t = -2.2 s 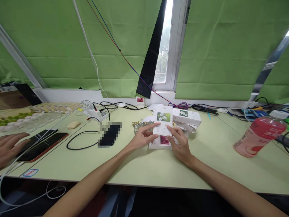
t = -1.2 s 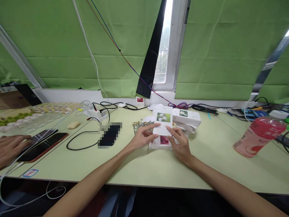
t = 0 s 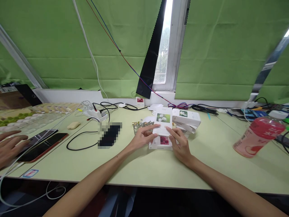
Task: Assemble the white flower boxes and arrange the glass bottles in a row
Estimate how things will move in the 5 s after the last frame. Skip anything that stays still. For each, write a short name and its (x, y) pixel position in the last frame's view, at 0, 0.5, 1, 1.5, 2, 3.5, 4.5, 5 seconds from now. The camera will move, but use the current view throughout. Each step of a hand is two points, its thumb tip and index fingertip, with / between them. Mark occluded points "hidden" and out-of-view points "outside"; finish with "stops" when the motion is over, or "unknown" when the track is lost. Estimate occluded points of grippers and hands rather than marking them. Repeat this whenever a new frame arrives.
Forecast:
white box with green flower picture: (163, 123) (163, 122) (163, 120) (164, 122) (165, 126) (161, 127) (163, 129) (163, 129)
left hand: (158, 135)/(159, 125) (157, 132)/(157, 120) (158, 131)/(154, 118) (157, 131)/(156, 122) (158, 134)/(158, 124) (154, 131)/(152, 118) (155, 132)/(155, 123) (156, 131)/(155, 119)
right hand: (171, 135)/(167, 127) (170, 135)/(167, 125) (169, 135)/(175, 120) (164, 138)/(175, 121) (161, 142)/(171, 123) (169, 137)/(169, 128) (169, 135)/(176, 121) (170, 135)/(174, 122)

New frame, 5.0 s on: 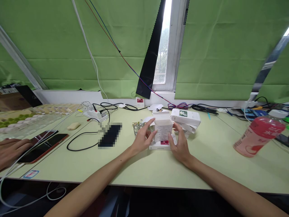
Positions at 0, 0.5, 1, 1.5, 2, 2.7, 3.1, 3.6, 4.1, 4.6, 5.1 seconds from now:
plain white cardboard insert box: (149, 119) (149, 119) (149, 119) (149, 119) (149, 119) (149, 119) (149, 119) (151, 118) (151, 115) (152, 112) (152, 97)
left hand: (156, 131)/(155, 119) (157, 132)/(155, 120) (157, 132)/(154, 118) (158, 133)/(152, 117) (159, 134)/(156, 121) (149, 121)/(148, 118) (144, 116)/(145, 114) (144, 124)/(151, 116) unknown
right hand: (170, 135)/(173, 122) (170, 135)/(173, 123) (170, 134)/(176, 121) (170, 134)/(179, 119) (170, 134)/(177, 120) (171, 133)/(178, 121) (175, 136)/(176, 131) (166, 143)/(161, 144) (165, 144)/(160, 144) stops

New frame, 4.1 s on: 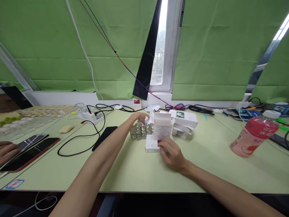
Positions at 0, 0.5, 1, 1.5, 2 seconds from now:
plain white cardboard insert box: (148, 117) (148, 114) (147, 99) (160, 113) (163, 133)
right hand: (162, 147)/(157, 147) (161, 147)/(157, 149) (161, 148)/(157, 150) (164, 145)/(161, 139) (169, 151)/(165, 140)

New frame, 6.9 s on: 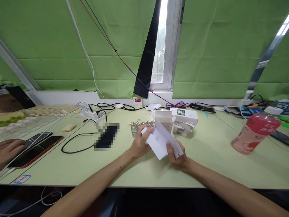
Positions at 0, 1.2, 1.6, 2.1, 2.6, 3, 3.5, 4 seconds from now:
right hand: (167, 145)/(162, 136) (163, 151)/(161, 135) (164, 151)/(161, 136) (164, 151)/(161, 135) (164, 151)/(161, 136) (165, 152)/(161, 136) (165, 152)/(160, 136) (168, 154)/(162, 136)

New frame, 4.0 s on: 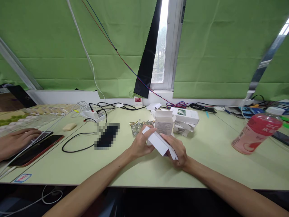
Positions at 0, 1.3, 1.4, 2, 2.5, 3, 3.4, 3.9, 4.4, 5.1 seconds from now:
plain white cardboard insert box: (160, 143) (167, 153) (167, 153) (168, 152) (169, 151) (166, 147) (160, 138) (158, 149) (154, 147) (155, 148)
left hand: (157, 141)/(157, 129) (160, 153)/(164, 137) (159, 153)/(164, 137) (159, 154)/(164, 137) (161, 154)/(164, 136) (160, 155)/(162, 133) (159, 158)/(165, 135) (148, 171)/(164, 153) (143, 168)/(161, 156) (142, 168)/(162, 154)
right hand: (168, 154)/(163, 135) (161, 160)/(165, 139) (161, 160)/(165, 139) (161, 159)/(167, 137) (162, 156)/(166, 136) (161, 158)/(165, 136) (169, 147)/(167, 130) (163, 152)/(159, 144) stops

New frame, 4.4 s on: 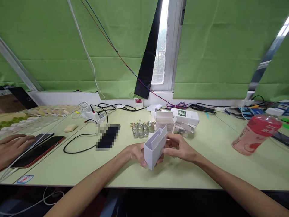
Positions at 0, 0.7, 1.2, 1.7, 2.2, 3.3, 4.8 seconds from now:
white box with green flower picture: (165, 122) (165, 122) (165, 122) (165, 122) (165, 122) (163, 131) (162, 136)
plain white cardboard insert box: (155, 148) (157, 149) (161, 130) (167, 124) (174, 121) (180, 118) (173, 120)
left hand: (145, 169)/(162, 157) (143, 169)/(163, 155) (145, 134)/(167, 146) (145, 125)/(154, 135) (156, 133)/(156, 122) (158, 135)/(159, 127) (156, 134)/(154, 123)
right hand: (163, 152)/(160, 146) (163, 151)/(161, 146) (165, 134)/(164, 131) (170, 130)/(170, 125) (175, 127)/(178, 123) (178, 126)/(185, 123) (174, 128)/(176, 126)

